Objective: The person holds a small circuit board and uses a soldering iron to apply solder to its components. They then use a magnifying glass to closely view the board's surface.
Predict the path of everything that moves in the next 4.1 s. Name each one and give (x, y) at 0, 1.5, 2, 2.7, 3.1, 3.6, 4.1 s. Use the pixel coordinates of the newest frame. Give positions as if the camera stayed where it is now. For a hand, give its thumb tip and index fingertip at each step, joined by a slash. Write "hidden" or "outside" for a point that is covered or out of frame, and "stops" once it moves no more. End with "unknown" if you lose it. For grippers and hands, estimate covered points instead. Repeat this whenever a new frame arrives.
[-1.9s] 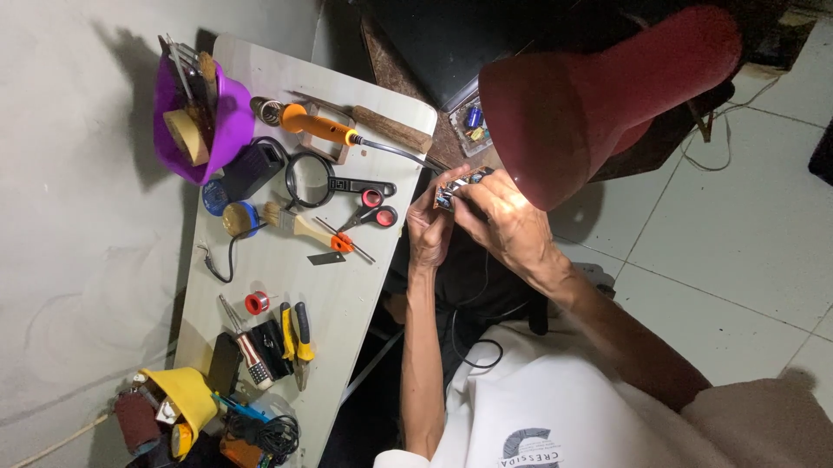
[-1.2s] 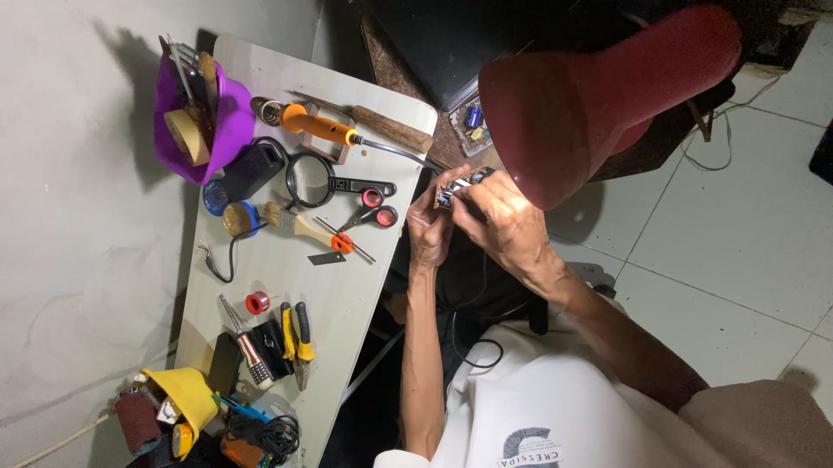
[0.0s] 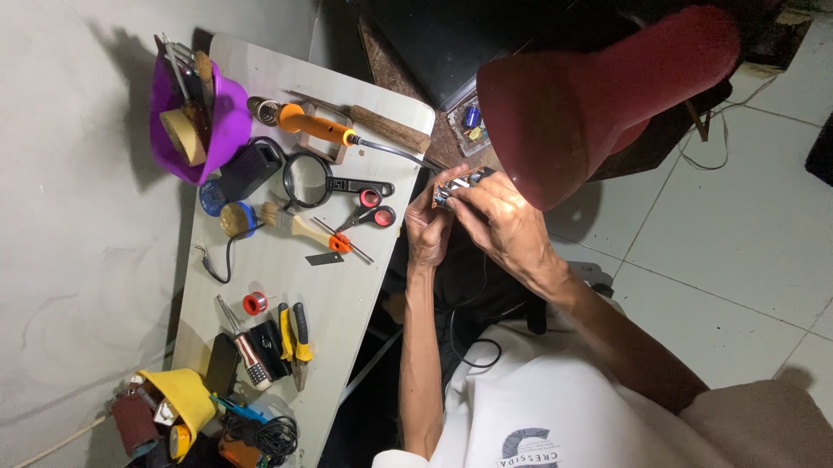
left hand: (458, 203)/(445, 173) (456, 202)/(444, 171) (458, 200)/(446, 169) (461, 201)/(448, 172) (466, 203)/(453, 172) (477, 206)/(461, 174) (479, 210)/(464, 177)
right hand: (454, 201)/(454, 199) (456, 198)/(459, 197) (454, 196)/(458, 198) (456, 196)/(459, 197) (459, 197)/(462, 194) (476, 193)/(477, 183) (484, 190)/(482, 181)

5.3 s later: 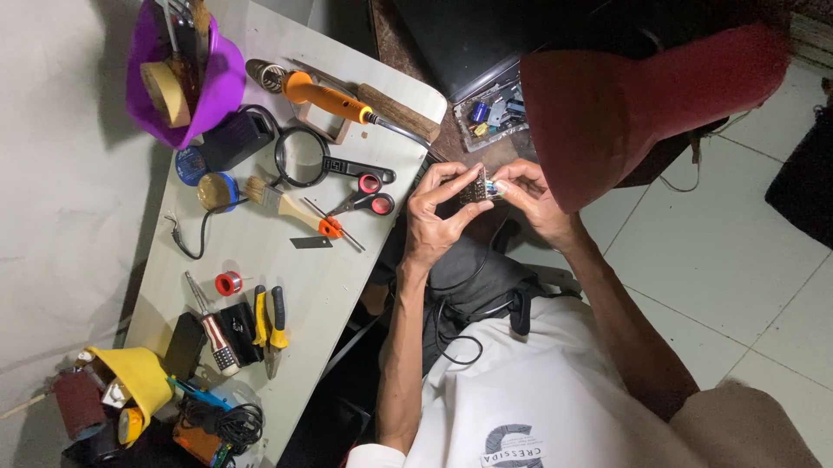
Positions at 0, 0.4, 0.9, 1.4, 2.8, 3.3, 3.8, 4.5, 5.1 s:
small green circuit board: (479, 189) (474, 190) (475, 188) (474, 186) (402, 241) (371, 251) (373, 261) (370, 264) (367, 268)
left hand: (489, 204)/(478, 167) (483, 201)/(476, 167) (480, 200)/(475, 167) (479, 199)/(473, 170) (413, 258)/(398, 225) (388, 262)/(379, 236) (389, 274)/(383, 245) (385, 277)/(380, 250) (380, 281)/(377, 254)
right hand: (495, 185)/(494, 174) (491, 187)/(488, 179) (485, 190)/(485, 181) (489, 197)/(482, 186) (421, 238)/(419, 232) (394, 245)/(392, 236) (399, 253)/(393, 244) (397, 269)/(388, 247) (393, 262)/(389, 262)

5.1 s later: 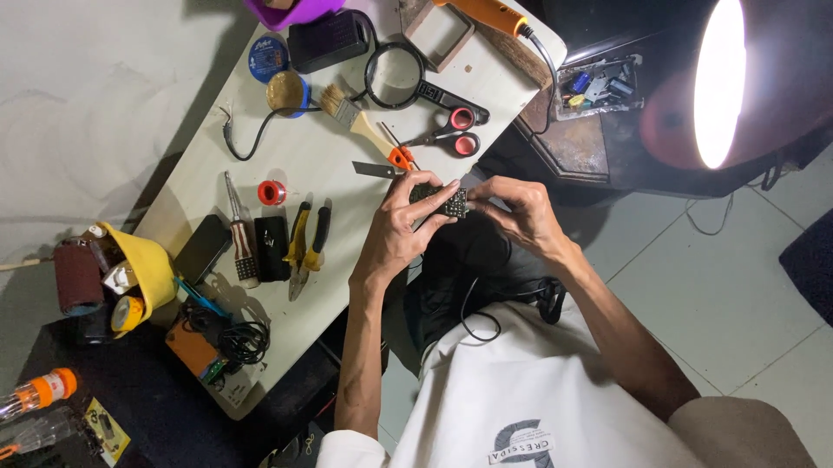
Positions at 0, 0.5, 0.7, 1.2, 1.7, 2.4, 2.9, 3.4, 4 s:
left hand: (450, 219)/(462, 186) (447, 216)/(457, 181) (448, 215)/(457, 180) (449, 209)/(451, 172) (446, 209)/(446, 195) (452, 209)/(451, 194) (460, 213)/(454, 189) (459, 212)/(451, 196) (457, 210)/(457, 200)
right hand: (470, 201)/(467, 200) (470, 200)/(467, 197) (470, 195)/(466, 192) (466, 193)/(462, 189) (460, 190)/(461, 190) stops

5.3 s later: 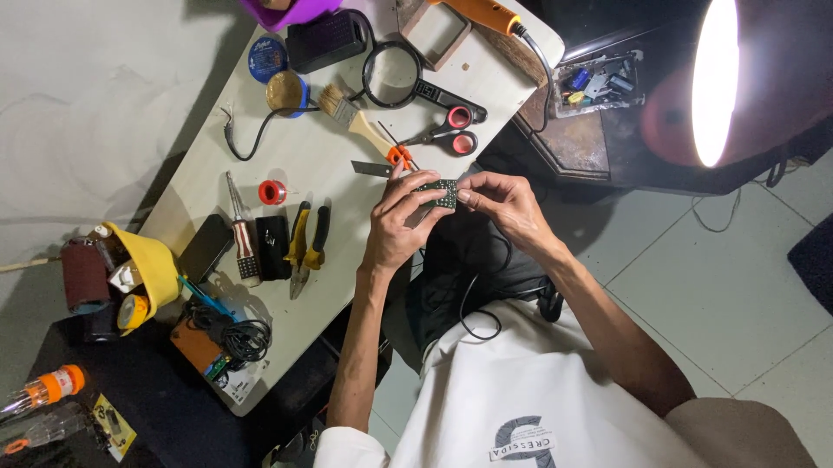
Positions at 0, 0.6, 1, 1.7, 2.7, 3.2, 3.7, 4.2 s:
small green circuit board: (433, 194) (432, 194) (433, 194) (435, 195) (415, 198) (405, 201) (359, 211) (339, 206)
left hand: (454, 206)/(447, 193) (453, 207)/(449, 197) (451, 205)/(449, 196) (452, 209)/(445, 182) (424, 242)/(426, 231) (423, 223)/(431, 215) (392, 232)/(390, 221) (375, 221)/(376, 216)
right hand: (456, 195)/(457, 190) (457, 196)/(457, 192) (456, 197)/(456, 193) (456, 199)/(458, 192) (449, 199)/(447, 199) (436, 201)/(435, 203) (396, 215)/(393, 218) (373, 215)/(371, 218)

